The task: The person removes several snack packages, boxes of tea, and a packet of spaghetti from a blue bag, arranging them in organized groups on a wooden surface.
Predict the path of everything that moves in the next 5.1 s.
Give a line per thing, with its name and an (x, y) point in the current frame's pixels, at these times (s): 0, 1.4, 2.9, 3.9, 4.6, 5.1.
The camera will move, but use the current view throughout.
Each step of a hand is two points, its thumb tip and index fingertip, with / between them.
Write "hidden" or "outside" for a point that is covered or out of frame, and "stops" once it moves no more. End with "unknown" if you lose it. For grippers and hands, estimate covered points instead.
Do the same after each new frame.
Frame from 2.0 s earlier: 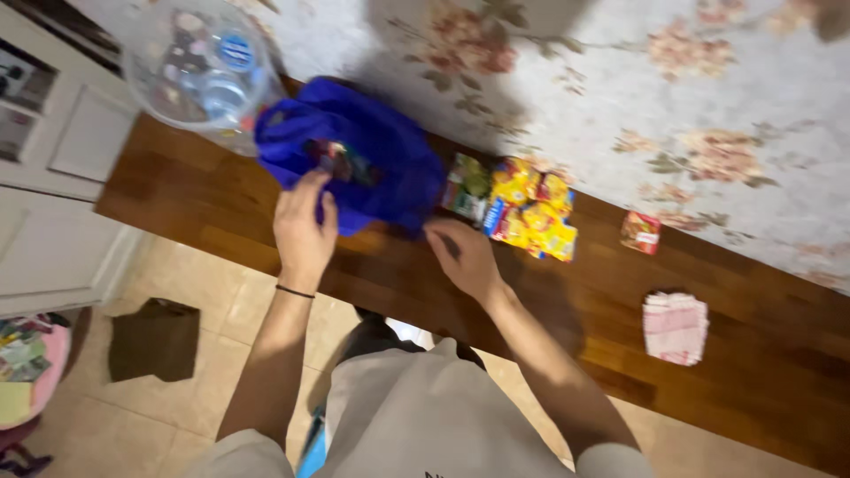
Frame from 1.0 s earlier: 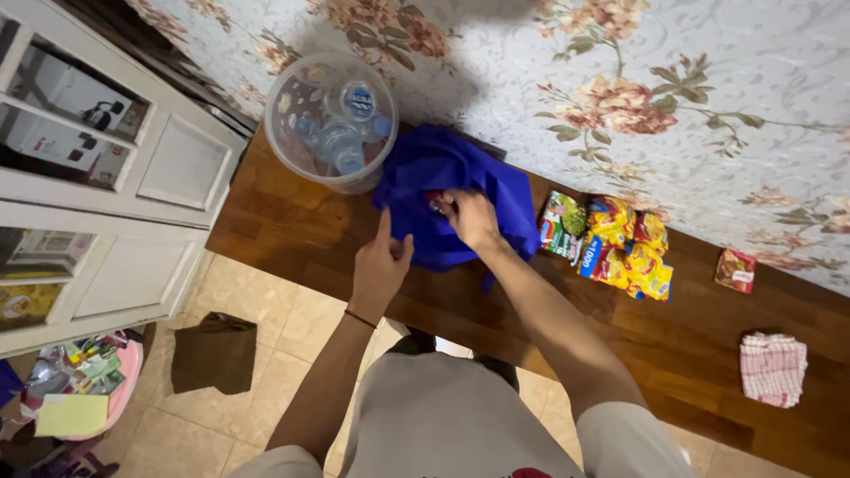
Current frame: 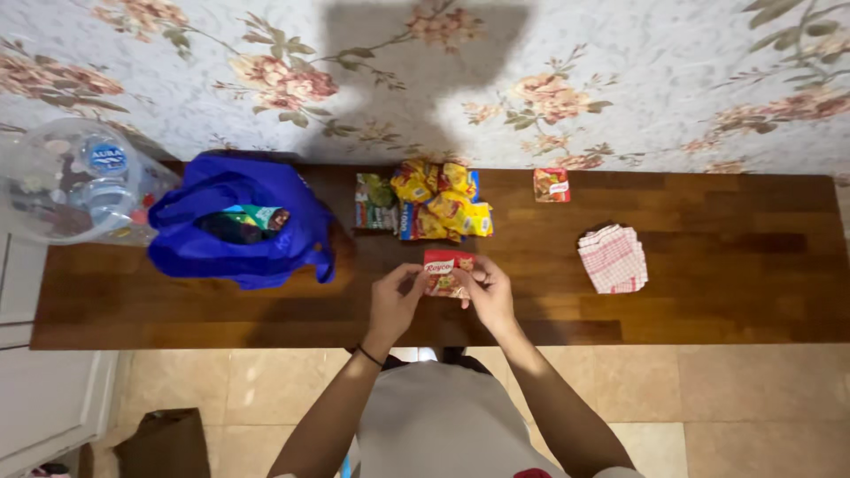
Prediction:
blue fabric shopping bag: (242, 220) (242, 220) (242, 220) (242, 220) (226, 241) (189, 253)
red Royco seasoning packet: (448, 274) (541, 223) (552, 183) (545, 204) stops
left hand: (425, 276)/(426, 275) (529, 230)/(528, 208) (546, 208)/(536, 178) (399, 292)/(398, 278) (210, 268)/(175, 220) (188, 326)/(138, 265)
right hand: (457, 274)/(459, 263) (554, 231)/(563, 217) (560, 203)/(575, 177) (420, 306)/(417, 295) (267, 262)/(255, 229) (279, 296)/(263, 221)

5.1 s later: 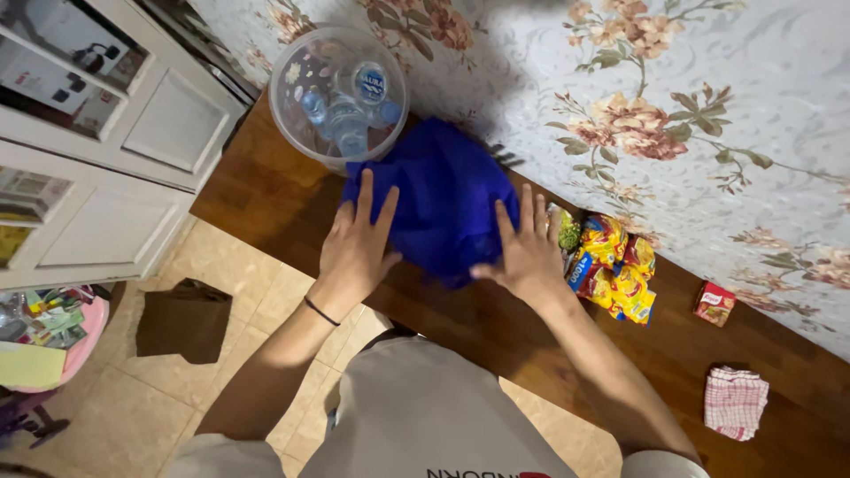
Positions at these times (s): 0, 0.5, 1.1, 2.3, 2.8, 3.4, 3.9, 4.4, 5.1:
blue fabric shopping bag: (436, 199) (458, 193) (466, 207) (472, 209) (476, 205) (475, 215) (465, 238) (448, 231) (459, 228)
teal Sedaap packet: (469, 186) (469, 186) (469, 186) (469, 186) (464, 182) (484, 239) (487, 277) hidden hidden
left hand: (396, 262)/(394, 189) (392, 206)/(383, 185) (377, 185)/(382, 176) (394, 261)/(400, 188) (395, 247)/(382, 168) (403, 268)/(398, 193) (395, 286)/(402, 211) (374, 289)/(378, 210) (383, 260)/(371, 184)
right hand: (476, 273)/(501, 200) (481, 211)/(492, 188) (512, 282)/(520, 276) (543, 248)/(569, 192) (433, 214)/(441, 171) (491, 248)/(482, 236) (504, 309)/(499, 288) (420, 220)/(429, 191) (437, 216)/(446, 196)

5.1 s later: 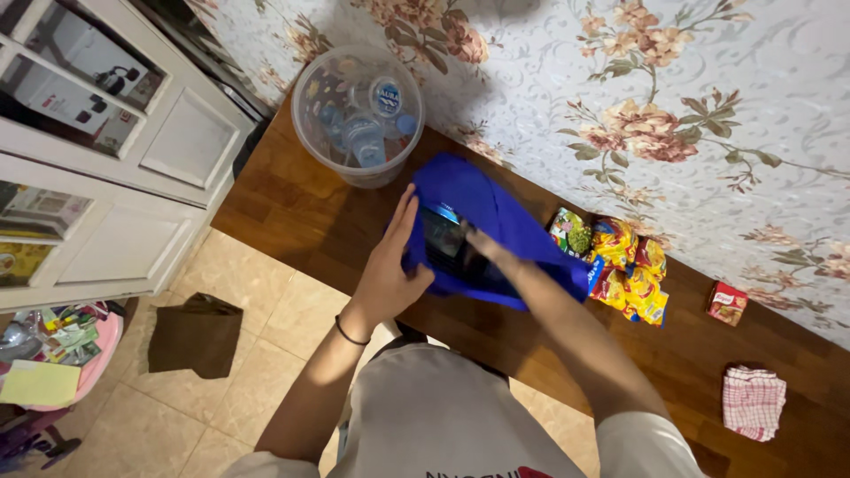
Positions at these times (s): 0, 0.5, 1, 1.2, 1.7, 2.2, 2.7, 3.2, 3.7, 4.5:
blue fabric shopping bag: (489, 236) (481, 240) (480, 242) (479, 244) (471, 234) (431, 221) stops
pink checkered cloth: (753, 402) (753, 402) (753, 402) (753, 402) (753, 402) (753, 402) (778, 406) (761, 433) (786, 435) (786, 435)
brown Nabati wafer pack: hidden hidden hidden hidden (478, 254) (531, 320) (607, 346) (661, 379) (696, 398) (742, 337)
left hand: (423, 268)/(414, 193) (426, 272)/(415, 207) (423, 276)/(411, 233) (418, 271)/(405, 234) (447, 254)/(431, 207) (542, 326)/(547, 309) (632, 385)/(633, 370) (703, 427)/(704, 408) (743, 442)/(747, 398) (776, 353)/(769, 334)
right hand: (462, 225)/(471, 206) (455, 250)/(456, 228) (468, 260)/(453, 241) (463, 253)/(464, 244) (508, 266)/(509, 256) (601, 326)/(592, 328) (693, 384)/(739, 376) (692, 413)/(695, 395) (767, 432)/(767, 419) outside

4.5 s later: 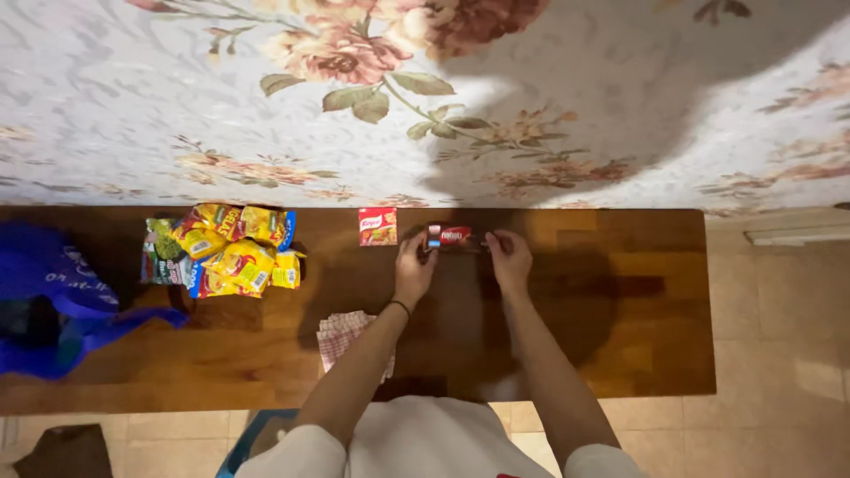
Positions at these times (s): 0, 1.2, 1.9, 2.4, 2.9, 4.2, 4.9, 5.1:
blue fabric shopping bag: (56, 299) (56, 299) (56, 299) (56, 299) (56, 299) (95, 271) (74, 287) (79, 286)
pink checkered cloth: (351, 343) (351, 343) (351, 343) (368, 325) (284, 344) (125, 214) stops
brown Nabati wafer pack: (456, 238) (457, 216) (447, 214) stops
left hand: (434, 249)/(425, 235) (403, 229)/(396, 208) (404, 248)/(384, 220) (367, 321)/(356, 305) (296, 335)/(295, 321) (77, 339)/(77, 344) outside outside
right hand: (491, 237)/(497, 233) (453, 257)/(464, 224) (451, 272)/(461, 250) (393, 316)/(399, 298) (327, 329)/(327, 314) (124, 291)/(123, 288) (14, 414)/outside (36, 357)/(39, 350)

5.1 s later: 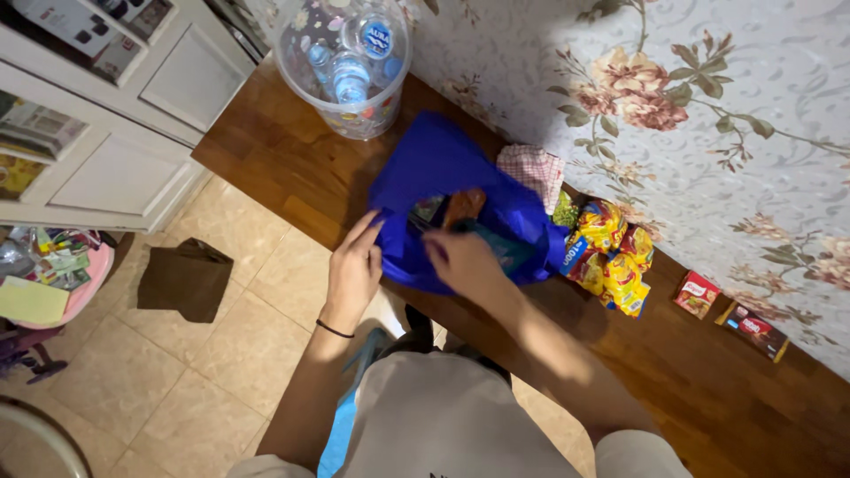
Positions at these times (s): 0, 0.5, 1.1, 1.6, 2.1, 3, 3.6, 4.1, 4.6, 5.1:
blue fabric shopping bag: (458, 206) (452, 205) (440, 199) (405, 182) stops
brown Nabati wafer pack: hidden hidden (474, 248) (548, 295) (682, 386) (714, 383) (755, 330) (755, 323) (762, 325) (755, 330)
left hand: (370, 244)/(379, 222) (367, 237)/(361, 208) (408, 229)/(400, 188) (491, 264)/(488, 237) (624, 341)/(623, 319) (689, 367)/(685, 350) (711, 326)/(712, 308) (720, 324)/(720, 294) (720, 330)/(722, 297) (711, 357)/(724, 328)
right hand: (430, 250)/(425, 243) (428, 228)/(432, 217) (511, 267)/(507, 259) (584, 338)/(588, 324) (714, 418)/(741, 405) (740, 412)/(745, 410) (763, 364)/(778, 358) (751, 354)/(773, 348) (750, 359)/(783, 351) (756, 380)/(801, 377)

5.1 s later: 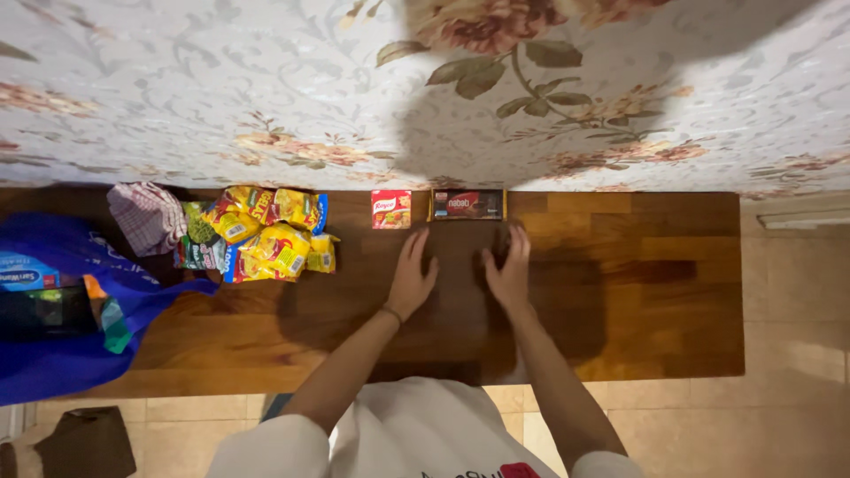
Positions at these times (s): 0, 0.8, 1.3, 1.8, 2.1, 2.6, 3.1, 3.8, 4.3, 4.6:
blue fabric shopping bag: (69, 305) (69, 305) (69, 305) (69, 305) (69, 305) (69, 305) (69, 305) (136, 289) (115, 312) (120, 317)
red Royco seasoning packet: (390, 208) (390, 208) (390, 208) (361, 217) (355, 218) (359, 214) (352, 249) stops
left hand: (435, 260)/(425, 230) (349, 347)/(346, 325) (237, 371)/(233, 349) (247, 341)/(243, 312) (353, 263)/(335, 227) (362, 231)/(347, 206) (327, 271)/(323, 251) outside outside outside
right hand: (484, 251)/(510, 226) (357, 349)/(350, 326) (288, 352)/(290, 328) (355, 258)/(377, 220) (366, 251)/(379, 211) (368, 245)/(379, 203) (379, 275)/(390, 244) (104, 403)/(99, 369) (95, 376)/(96, 362) (136, 366)/(125, 334)

